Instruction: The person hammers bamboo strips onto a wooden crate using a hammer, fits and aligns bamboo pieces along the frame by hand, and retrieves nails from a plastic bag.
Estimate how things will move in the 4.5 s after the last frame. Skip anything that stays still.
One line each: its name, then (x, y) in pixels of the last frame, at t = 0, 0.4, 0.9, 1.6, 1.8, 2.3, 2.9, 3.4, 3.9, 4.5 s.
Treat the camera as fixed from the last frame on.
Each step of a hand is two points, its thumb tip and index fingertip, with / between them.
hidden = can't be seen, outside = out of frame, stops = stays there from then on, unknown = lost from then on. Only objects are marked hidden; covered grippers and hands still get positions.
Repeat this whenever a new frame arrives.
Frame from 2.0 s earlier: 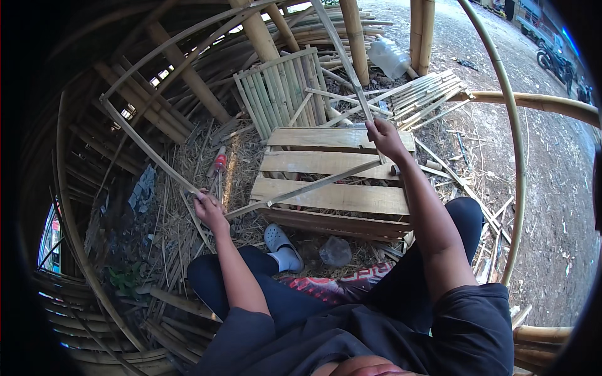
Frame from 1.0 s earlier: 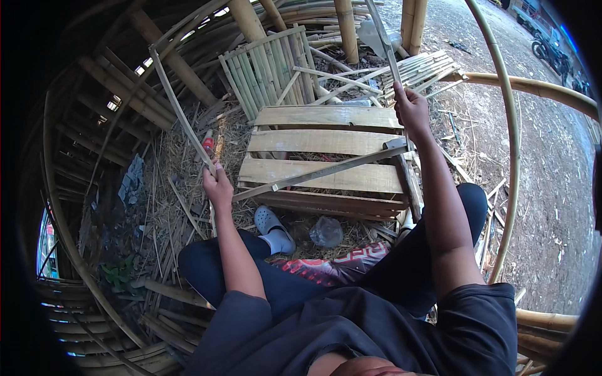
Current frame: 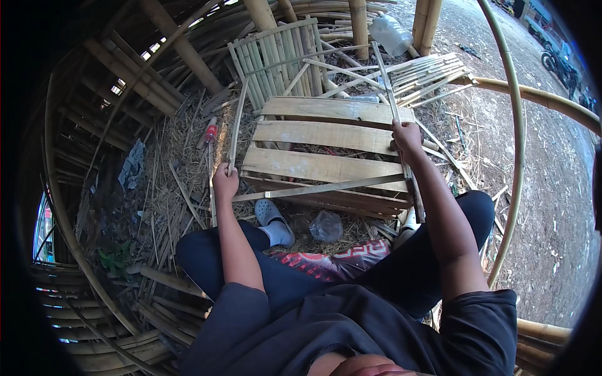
rectangular bamboo frame: (315, 127) (319, 143) (324, 148) stops
left hand: (234, 168)/(230, 164) (238, 175)/(234, 171) (242, 172)/(239, 166) (358, 161)/(359, 145) (369, 164)/(369, 146) (358, 168)/(360, 147) unknown
right hand: (393, 119)/(392, 130) (389, 151)/(394, 155) (393, 170)/(400, 174) (439, 153)/(443, 160) (448, 197)/(448, 201) (431, 206)/(434, 208) (434, 217)/(437, 218) (418, 201)/(420, 200) (408, 199)/(417, 197) (422, 196)/(425, 195)

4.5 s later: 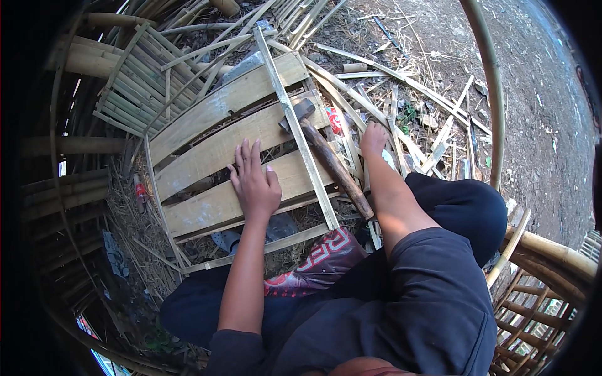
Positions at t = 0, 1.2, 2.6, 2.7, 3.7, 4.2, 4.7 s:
long flat bamboo strip: (449, 121) (449, 121) (449, 121) (449, 121) (463, 128) (443, 100) (398, 94)
right hand: (371, 131)/(374, 129) (364, 80)/(363, 77) (426, 105)/(437, 101) (439, 113)/(453, 112) (457, 148)/(459, 149) (441, 103)/(445, 106) (414, 65)/(411, 76)

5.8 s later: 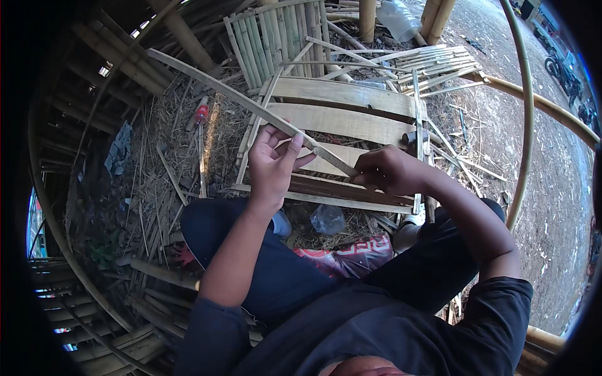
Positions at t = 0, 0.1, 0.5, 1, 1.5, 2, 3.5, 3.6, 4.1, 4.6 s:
long flat bamboo strip: (263, 113) (264, 110) (288, 98) (319, 94) (339, 104) (348, 105) (370, 106) (369, 106) (361, 105) (382, 106)
left hand: (300, 135)/(293, 122) (302, 137)/(293, 123) (316, 142)/(307, 127) (330, 149)/(326, 129) (342, 160)/(342, 143) (347, 161)/(347, 146) (352, 178)/(353, 156) (350, 176)/(352, 154) (346, 177)/(351, 155) (347, 186)/(354, 164)
right hand: (362, 181)/(363, 176) (363, 178)/(362, 174) (374, 171)/(370, 168) (379, 155)/(374, 155) (371, 178)/(367, 149) (361, 189)/(358, 180) (367, 145)/(369, 151) (367, 142)/(370, 149) (388, 109)/(388, 118) (372, 132)/(374, 139)

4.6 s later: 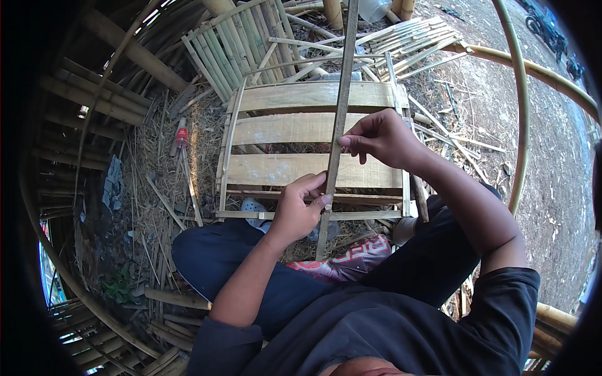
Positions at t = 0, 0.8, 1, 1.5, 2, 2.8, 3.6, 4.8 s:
long flat bamboo strip: (341, 115) (355, 121) (362, 128) (339, 130) (321, 127) (347, 120) (315, 117) (307, 126)
left hand: (326, 199)/(330, 174) (329, 199)/(333, 176) (328, 199)/(334, 178) (324, 199)/(327, 176) (332, 188)/(331, 165) (340, 196)/(314, 143) (329, 188)/(309, 145) (317, 190)/(314, 159)
right hand: (340, 140)/(346, 147) (370, 93)/(377, 71) (376, 89)/(377, 83) (442, 60)/(451, 74) (339, 164)/(346, 152) (348, 169)/(362, 180) (338, 161)/(344, 149) (341, 162)/(333, 146)

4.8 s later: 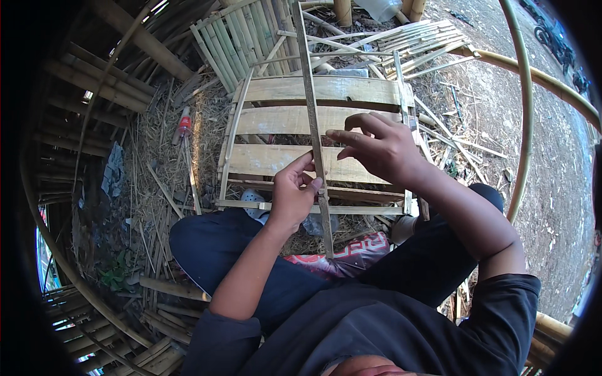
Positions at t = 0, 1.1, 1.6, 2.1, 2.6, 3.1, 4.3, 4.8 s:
long flat bamboo strip: (313, 118) (322, 117) (324, 118) (325, 117) (329, 117) (330, 119) (301, 149) (324, 122)
left hand: (320, 183)/(318, 151) (324, 185)/(327, 158) (331, 183)/(332, 146) (332, 186)/(333, 151) (329, 188)/(331, 154) (333, 185)/(331, 152) (312, 168)/(307, 142) (327, 185)/(332, 152)
right hand: (347, 154)/(339, 137) (362, 122)/(368, 123) (339, 164)/(341, 157) (344, 144)/(346, 147) (385, 80)/(385, 87) (357, 140)/(358, 135) (342, 192)/(339, 188) (344, 144)/(346, 142)

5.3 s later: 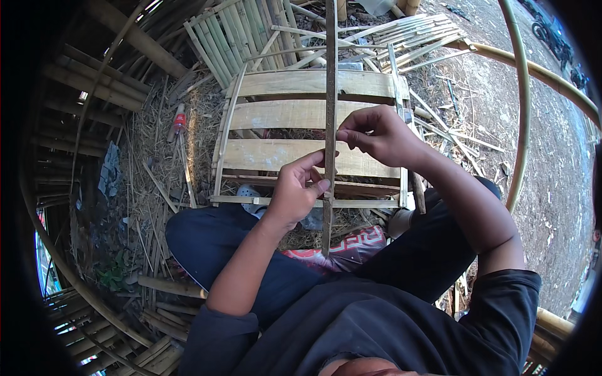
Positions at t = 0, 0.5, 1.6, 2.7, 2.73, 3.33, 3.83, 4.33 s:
long flat bamboo strip: (331, 111) (333, 110) (341, 110) (339, 111) (339, 111) (339, 111) (341, 111) (346, 109)
right hand: (338, 138)/(342, 142) (345, 128)/(348, 129) (347, 130)/(350, 132) (346, 131)/(347, 133) (344, 133)/(346, 134) (345, 134)/(348, 138) (349, 130)/(352, 131) (365, 101)/(366, 101)

